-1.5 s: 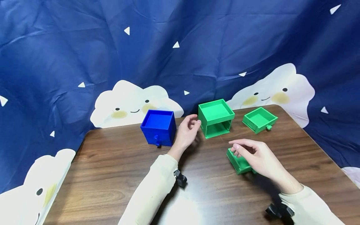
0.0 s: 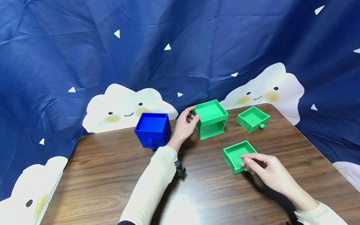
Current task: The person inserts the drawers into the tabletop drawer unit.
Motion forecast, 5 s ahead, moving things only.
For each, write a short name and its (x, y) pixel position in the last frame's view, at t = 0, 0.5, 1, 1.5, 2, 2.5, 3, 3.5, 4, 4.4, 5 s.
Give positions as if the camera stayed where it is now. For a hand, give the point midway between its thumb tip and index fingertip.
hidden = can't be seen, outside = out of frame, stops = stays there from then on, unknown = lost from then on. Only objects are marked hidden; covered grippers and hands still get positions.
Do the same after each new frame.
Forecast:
right hand: (247, 159) (252, 162) (256, 166) (260, 169) (261, 171) (257, 172) (254, 172) (250, 170) (249, 170) (249, 169) (246, 166)

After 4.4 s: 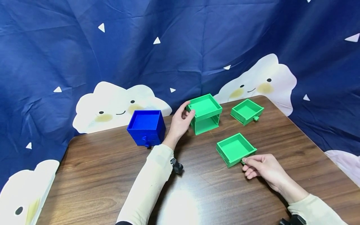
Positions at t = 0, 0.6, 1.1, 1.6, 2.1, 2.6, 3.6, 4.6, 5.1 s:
small green plastic drawer: (236, 149) (232, 147) (229, 145) (226, 143) (224, 140) (220, 137) (213, 135) (211, 131) (210, 130)
right hand: (245, 162) (241, 159) (238, 156) (235, 154) (232, 152) (229, 148) (222, 144) (219, 141) (218, 139)

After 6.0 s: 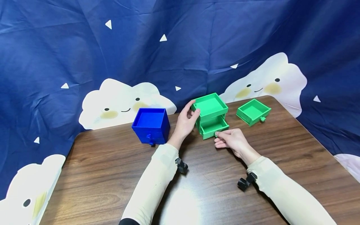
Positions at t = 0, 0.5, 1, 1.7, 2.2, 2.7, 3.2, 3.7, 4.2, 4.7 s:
right hand: (219, 135) (217, 132) (216, 130) (218, 130) (227, 131) (235, 129) (245, 128) (257, 125) (265, 122) (269, 121)

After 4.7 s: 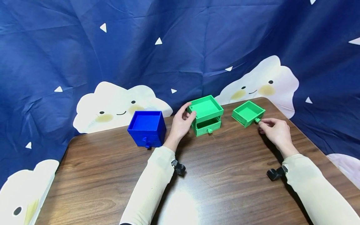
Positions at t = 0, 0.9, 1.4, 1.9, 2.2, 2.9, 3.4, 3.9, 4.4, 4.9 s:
small green plastic drawer: (248, 113) (248, 113) (248, 114) (249, 115) (249, 116) (249, 117) (247, 120) (245, 122) (242, 125) (237, 128)
right hand: (263, 122) (259, 120) (258, 121) (257, 122) (257, 123) (258, 124) (256, 128) (254, 131) (251, 135) (247, 139)

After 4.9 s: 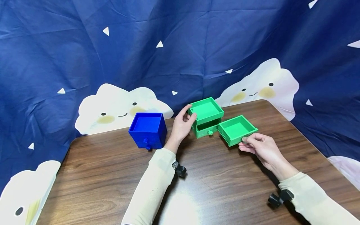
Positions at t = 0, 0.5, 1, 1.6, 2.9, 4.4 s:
small green plastic drawer: (237, 130) (235, 131) (233, 132) (228, 132) (218, 131) (213, 128)
right hand: (247, 141) (244, 141) (242, 143) (237, 143) (226, 143) (220, 138)

